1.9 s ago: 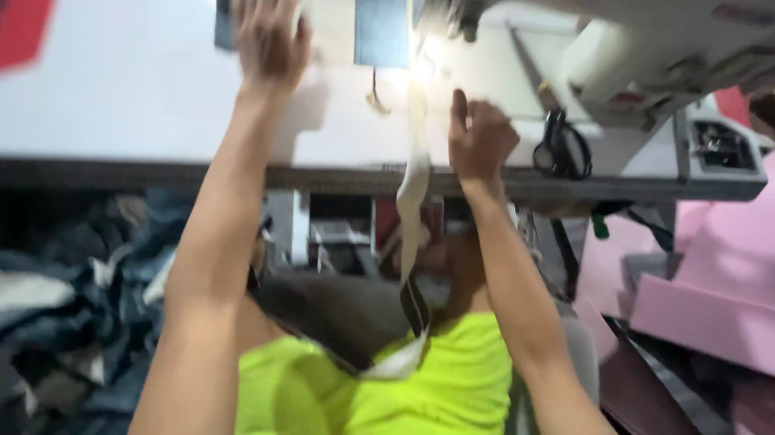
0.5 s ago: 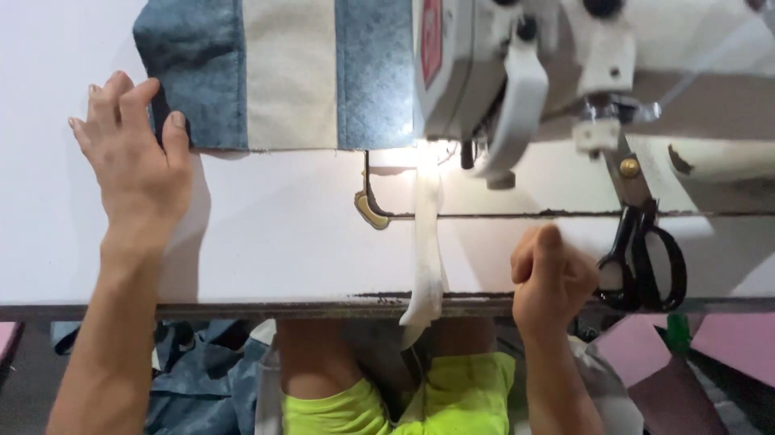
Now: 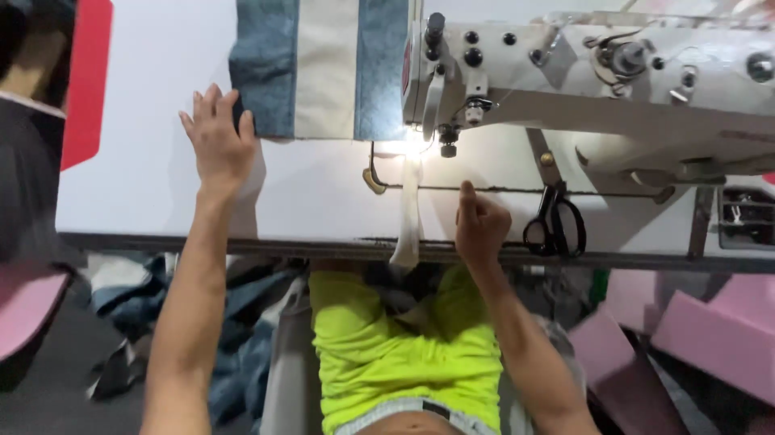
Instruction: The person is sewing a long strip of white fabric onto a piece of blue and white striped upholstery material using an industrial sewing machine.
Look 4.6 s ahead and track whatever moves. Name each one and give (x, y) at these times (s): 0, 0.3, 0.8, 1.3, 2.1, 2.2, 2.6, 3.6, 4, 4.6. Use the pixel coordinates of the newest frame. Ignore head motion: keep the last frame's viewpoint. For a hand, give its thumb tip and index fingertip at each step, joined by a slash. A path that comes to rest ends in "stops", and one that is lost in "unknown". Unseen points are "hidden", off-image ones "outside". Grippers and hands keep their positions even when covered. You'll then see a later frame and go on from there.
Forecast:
blue and white striped upholstery piece: (325, 70) (323, 108) (316, 101) (310, 138) (306, 125) (301, 125) (291, 115) (232, 207) (236, 206) (311, 270)
long white fabric strip: (409, 211) (409, 211) (409, 211) (416, 234) (454, 231) (459, 236) (464, 231) (484, 225) (491, 234) (481, 211)
left hand: (249, 123)/(235, 102) (244, 123)/(230, 113) (250, 164)/(229, 147) (281, 245)/(261, 247) (246, 56)/(231, 29) (245, 63)/(230, 35) (182, 81)/(173, 56) (304, 383)/(295, 377) (193, 169)/(176, 138) (130, 233)/(115, 229)
right hand: (469, 191)/(464, 230) (499, 196)/(483, 235) (487, 339)/(475, 367) (422, 291)/(429, 302) (465, 281)/(471, 276) (478, 279)/(487, 274) (473, 282)/(479, 279) (441, 281)/(462, 263) (436, 281)/(450, 262) (456, 228)/(463, 218)

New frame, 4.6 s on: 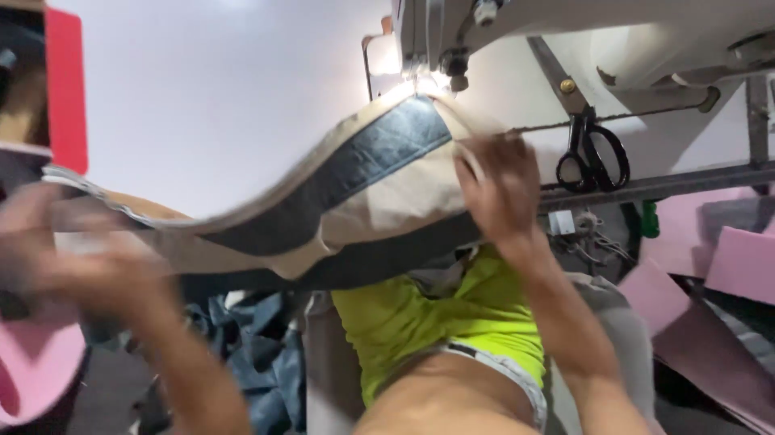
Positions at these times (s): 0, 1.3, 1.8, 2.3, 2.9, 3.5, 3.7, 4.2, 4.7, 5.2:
blue and white striped upholstery piece: (303, 230) (306, 206) (301, 202) (296, 203) (304, 207) (298, 203) (301, 204) (314, 203) (352, 199) (343, 216)
long white fabric strip: (478, 139) (473, 155) (458, 150) (448, 153) (461, 162) (454, 165) (455, 171) (466, 174) (456, 132) (494, 120)
left hand: (105, 218)/(90, 217) (391, 143)/(389, 100) (392, 147)/(382, 104) (388, 146)/(379, 99) (388, 141)/(381, 116) (384, 122)/(388, 104) (385, 124)/(397, 101) (388, 123)/(397, 111) (320, 154)/(316, 138) (196, 212)/(187, 218)
right hand: (452, 159)/(459, 146) (447, 95)/(436, 84) (412, 101)/(404, 90) (398, 93)/(403, 100) (413, 93)/(411, 100) (404, 103)/(414, 90) (404, 106)/(410, 92) (408, 115)/(407, 102) (439, 143)/(452, 117) (519, 138)/(522, 130)

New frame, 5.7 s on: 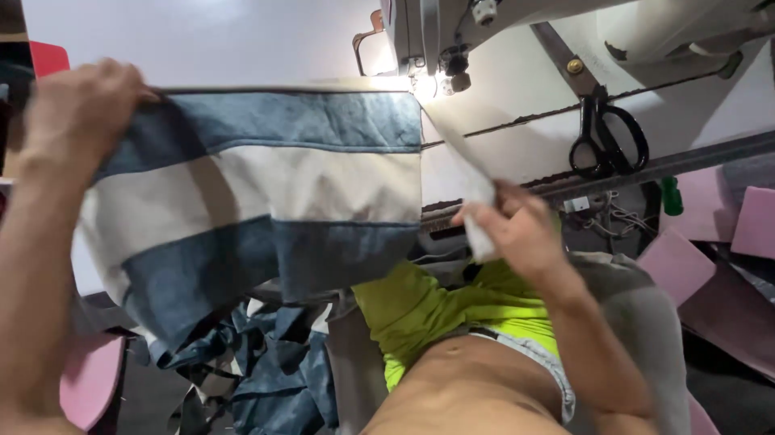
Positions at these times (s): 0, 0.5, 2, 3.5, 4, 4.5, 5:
blue and white striped upholstery piece: (260, 193) (293, 214) (348, 226) (208, 173) (206, 175) (217, 168) (219, 172)
long white fabric strip: (466, 175) (448, 193) (458, 181) (389, 182) (402, 177) (405, 181) (405, 185)
left hand: (145, 99)/(133, 90) (432, 164)/(424, 164) (440, 188)/(431, 167) unknown
right hand: (473, 202)/(467, 195) (458, 242)/(452, 230) (430, 129)/(432, 137) (380, 136)/(388, 139) (389, 126)/(395, 134) (385, 128)/(391, 125) (387, 126)/(392, 125)

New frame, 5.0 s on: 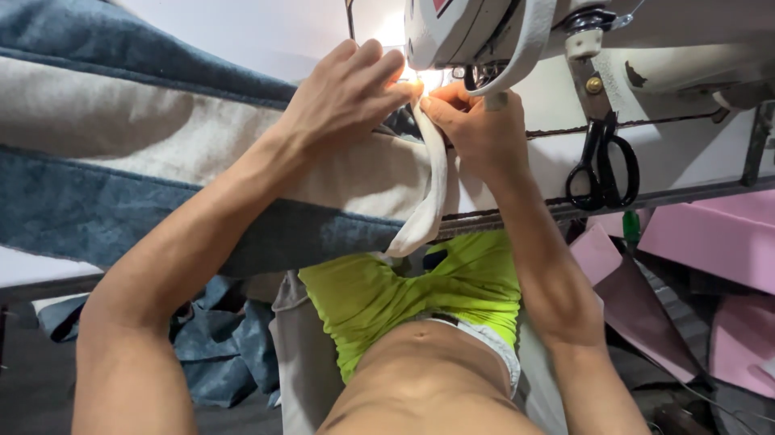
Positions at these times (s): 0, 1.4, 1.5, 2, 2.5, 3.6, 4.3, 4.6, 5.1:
blue and white striped upholstery piece: (194, 139) (185, 151) (182, 152) (186, 153) (186, 156) (198, 163) (194, 156) (195, 157) (204, 161)
long white fabric strip: (436, 175) (455, 163) (440, 163) (445, 172) (441, 176) (449, 179) stops
left hand: (387, 98)/(410, 86) (405, 143)/(427, 100) (412, 149)/(420, 108) (414, 132)/(412, 116) (408, 119)/(417, 94) (400, 127)/(420, 103) (398, 122)/(421, 102) (405, 124)/(426, 90) (403, 131)/(418, 94)
right hand: (427, 102)/(430, 100) (444, 84)/(439, 89) (441, 88)/(435, 94) (437, 96)/(438, 96) (436, 104)/(440, 104) (435, 95)/(440, 97) (438, 94)/(444, 88) (441, 92)/(443, 87) (435, 96)/(442, 96)

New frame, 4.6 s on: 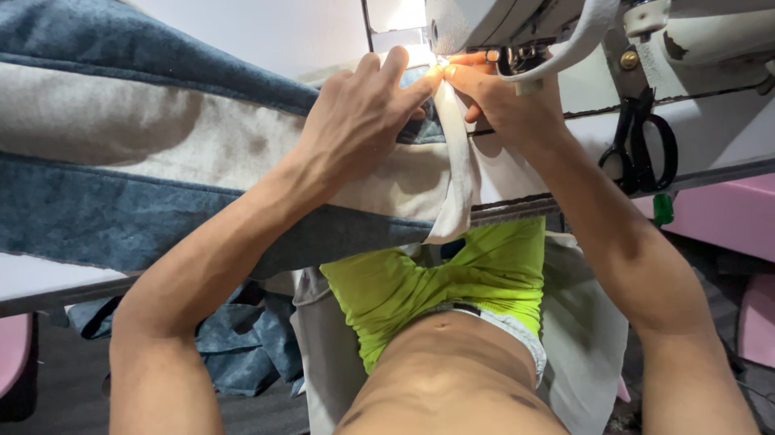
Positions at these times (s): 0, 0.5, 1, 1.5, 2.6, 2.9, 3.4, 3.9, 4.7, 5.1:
blue and white striped upholstery piece: (206, 139) (214, 143) (213, 141) (218, 138) (245, 158) (273, 200) (273, 200) (290, 205) (313, 251) (333, 266)
long white fabric strip: (457, 163) (454, 162) (454, 161) (451, 165) (452, 156) (481, 210) (493, 243) (475, 215) (484, 210) (493, 228)
left hand: (413, 104)/(434, 68) (411, 110)/(425, 72) (394, 104)/(416, 73) (398, 111)/(425, 78) (254, 201)/(205, 166) (398, 266)/(392, 252) (477, 271)/(480, 262) (443, 267)/(451, 267) (494, 292)/(489, 273) (502, 305)/(498, 294)
right hand: (449, 69)/(451, 66) (443, 74)/(450, 74) (443, 82)/(449, 68) (439, 97)/(443, 80) (446, 250)/(452, 229) (463, 329)/(482, 319) (478, 405)/(496, 389) (471, 259)/(463, 252) (489, 274)/(479, 263) (502, 288)/(495, 282)

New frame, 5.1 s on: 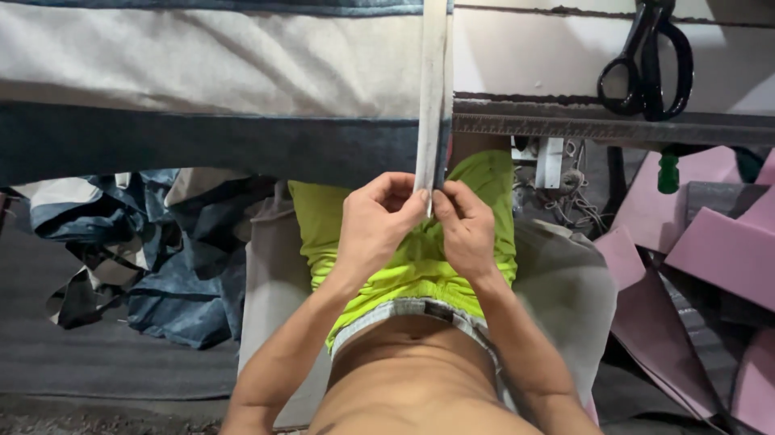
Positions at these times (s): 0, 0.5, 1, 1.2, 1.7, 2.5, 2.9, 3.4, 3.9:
blue and white striped upholstery piece: (224, 73) (209, 67) (203, 66) (208, 59) (207, 63) (228, 56) (225, 51) (183, 47) (191, 57)
long white fabric strip: (431, 109) (433, 98) (444, 95) (445, 93) (445, 107) (442, 100) (442, 96) (437, 46) (433, 47)
left hand: (425, 190)/(425, 183) (437, 200)/(441, 199) (448, 209)/(455, 203) (442, 209)/(447, 204) (440, 80)/(421, 46) (450, 80)/(430, 47) (440, 77)/(448, 45) (442, 91)/(442, 52) (434, 116)/(439, 52)
right hand: (438, 193)/(433, 189) (467, 165)/(451, 165) (448, 167)/(440, 174) (442, 173)/(435, 181) (452, 180)/(442, 189) (446, 183)/(439, 189) (441, 184)/(438, 186) (437, 155)/(432, 149) (429, 161)/(425, 154)

